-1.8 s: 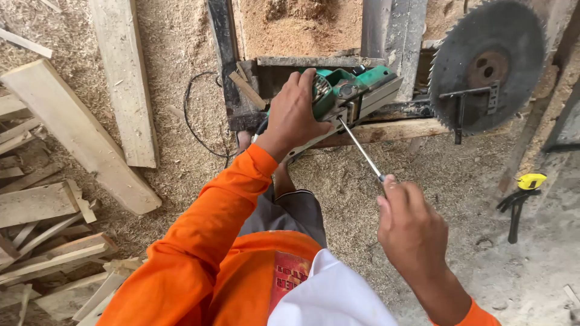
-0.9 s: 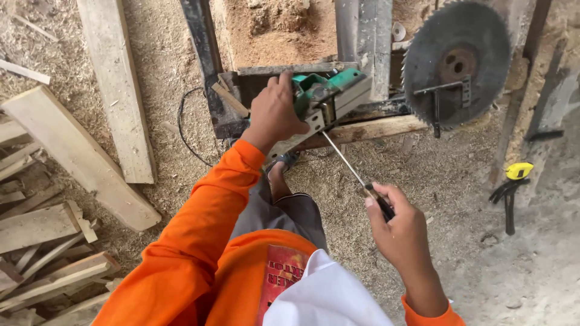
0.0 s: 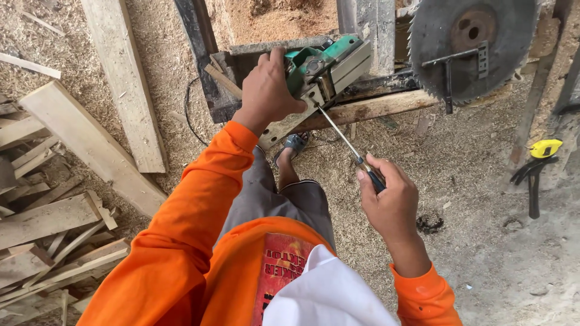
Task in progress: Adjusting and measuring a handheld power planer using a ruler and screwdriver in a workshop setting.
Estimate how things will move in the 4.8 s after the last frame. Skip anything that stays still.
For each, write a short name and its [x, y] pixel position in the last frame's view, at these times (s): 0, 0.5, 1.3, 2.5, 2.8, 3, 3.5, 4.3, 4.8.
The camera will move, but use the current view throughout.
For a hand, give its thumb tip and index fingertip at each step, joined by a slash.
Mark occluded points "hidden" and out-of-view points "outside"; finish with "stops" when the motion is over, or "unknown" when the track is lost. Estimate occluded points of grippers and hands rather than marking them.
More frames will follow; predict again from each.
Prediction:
long black-handled screwdriver: [353, 151] [349, 155] [344, 150] [347, 150] [343, 165] [319, 184] [308, 179] stops
left hand: [301, 107]/[279, 52] [303, 107]/[278, 51] [302, 108]/[282, 49] [302, 107]/[284, 51] [294, 112]/[263, 61] [283, 111]/[263, 79] [293, 108]/[266, 70] [290, 97]/[268, 69] [291, 98]/[270, 69]
right hand: [360, 172]/[368, 158] [355, 178]/[361, 162] [359, 170]/[363, 154] [352, 175]/[358, 157] [354, 189]/[358, 167] [331, 205]/[333, 184] [319, 203]/[322, 180] stops

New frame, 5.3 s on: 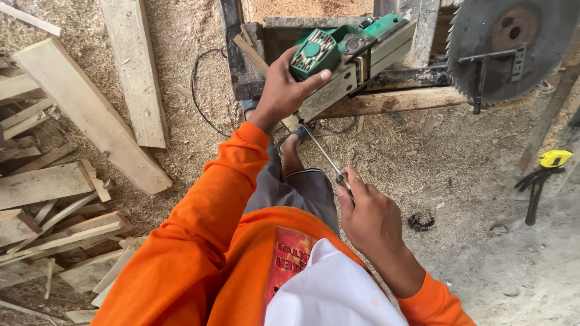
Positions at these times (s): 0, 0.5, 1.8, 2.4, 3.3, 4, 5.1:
right hand: [339, 191]/[347, 168] [354, 191]/[360, 163] [345, 188]/[345, 156] [347, 193]/[348, 159] [342, 183]/[347, 162] [349, 192]/[354, 170] [337, 191]/[341, 171]

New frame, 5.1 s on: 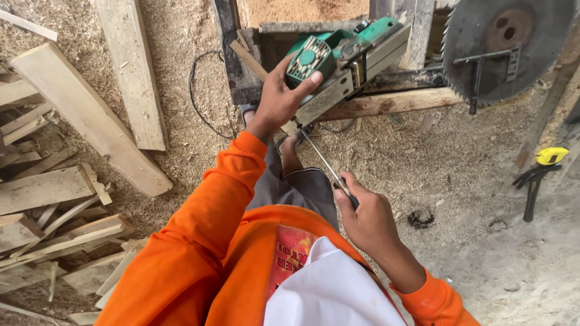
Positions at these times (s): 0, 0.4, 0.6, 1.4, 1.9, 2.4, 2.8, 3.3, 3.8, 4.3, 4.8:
green electric hand planer: [341, 63] [344, 68] [350, 74] [343, 59] stops
long black-handled screwdriver: [331, 170] [337, 171] [399, 169] [410, 40] [383, 35] [432, 72] stops
steel try square ruler with black handle: hidden outside outside outside outside outside outside [546, 97] [578, 111] outside [418, 100]
left hand: [319, 78]/[305, 52] [324, 78]/[312, 53] [333, 81]/[315, 48] [250, 108]/[241, 99] [228, 175]/[224, 178] [240, 138]/[233, 141] [259, 162]/[248, 152] unknown
right hand: [338, 192]/[341, 172] [355, 196]/[358, 187] [416, 204]/[415, 201] [433, 67]/[442, 70] [405, 68]/[425, 60] [453, 73]/[471, 64] [547, 132]/[549, 131] [511, 141]/[520, 137] [515, 142]/[527, 145] [524, 190]/[540, 188] [348, 156]/[397, 136]

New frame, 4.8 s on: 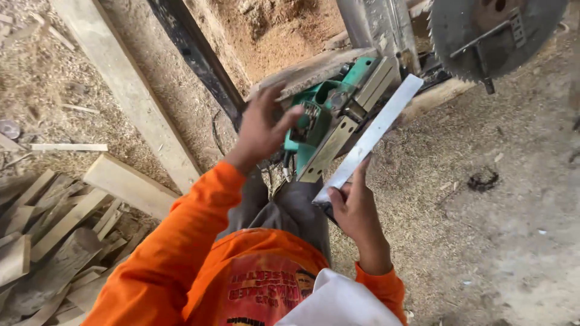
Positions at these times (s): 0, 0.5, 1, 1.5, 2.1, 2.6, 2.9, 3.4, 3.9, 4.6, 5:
green electric hand planer: [333, 113] [333, 120] [335, 122] [342, 124] [343, 126] [344, 126] [346, 129] [343, 131] [345, 129] [345, 128] [340, 132]
steel try square ruler with black handle: [370, 139] [306, 125] [291, 113] [295, 108] [296, 106] [303, 104] [303, 107] [301, 105] [304, 98] [308, 97] [313, 110]
left hand: [300, 110]/[282, 84] [300, 122]/[293, 93] [294, 116]/[289, 93] [283, 107]/[289, 90] [277, 111]/[281, 90] [274, 112]/[277, 91] [275, 115]/[279, 93] [275, 115]/[280, 94] [276, 113]/[279, 94] [276, 112]/[280, 91] [301, 126]/[289, 93]
right hand: [333, 190]/[373, 155] [300, 179]/[333, 144] [297, 176]/[326, 141] [301, 175]/[333, 143] [303, 176]/[332, 145] [307, 178]/[332, 158] [308, 180]/[326, 164] [306, 178]/[331, 154] [308, 173]/[334, 145] [309, 174]/[337, 145] [308, 177]/[336, 150]

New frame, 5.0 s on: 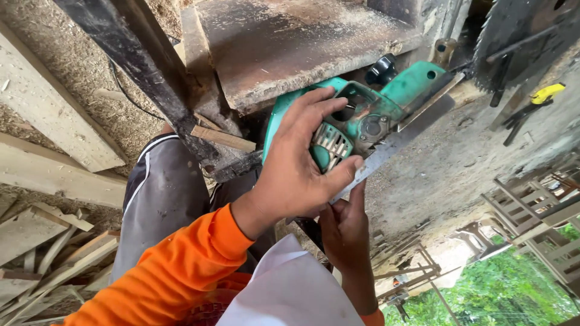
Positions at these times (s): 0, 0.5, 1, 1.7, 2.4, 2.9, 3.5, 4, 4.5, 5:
green electric hand planer: [358, 127] [366, 127] [359, 124] [361, 125] [375, 138] [393, 122] [444, 121] [451, 114] [458, 119] [458, 119]
steel try square ruler with black handle: [390, 149] [392, 150] [394, 147] [386, 151] [408, 183] [391, 173] [408, 91] [390, 82] [384, 90] [391, 96]
left hand: [355, 164]/[341, 100] [342, 149]/[343, 107] [325, 133]/[338, 101] [343, 143]/[336, 98] [368, 171]/[344, 106] [390, 154]/[372, 92] [437, 149]/[429, 90] [448, 146]/[428, 81] [452, 148]/[438, 86] [452, 149]/[437, 88]
right hand: [324, 202]/[362, 164] [324, 202]/[360, 163] [323, 201]/[356, 161] [319, 203]/[349, 162] [349, 217]/[358, 210] [353, 215]/[370, 193] [358, 163]/[400, 123] [344, 153]/[385, 115] [348, 157]/[380, 113] [352, 157]/[391, 116]

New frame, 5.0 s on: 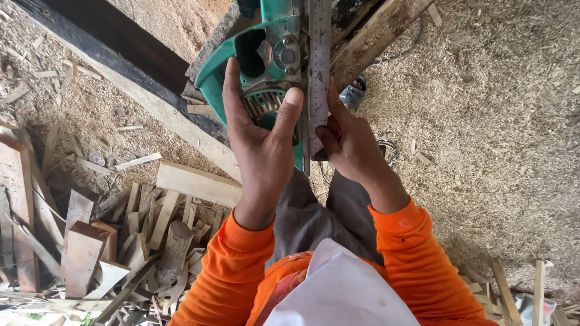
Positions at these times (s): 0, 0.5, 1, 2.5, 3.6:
green electric hand planer: [270, 69] [272, 68] [268, 66] [270, 68] [277, 58]
steel try square ruler with black handle: [319, 62] [319, 63] [320, 65] [323, 71] [324, 47]
left hand: [294, 94]/[236, 61] [293, 96]/[235, 58] [291, 93]/[235, 59] [308, 112]/[233, 57] [279, 108]/[215, 54]
right hand: [322, 133]/[331, 79] [320, 136]/[329, 79] [320, 137]/[329, 79] [327, 145]/[341, 82] [332, 147]/[345, 80]

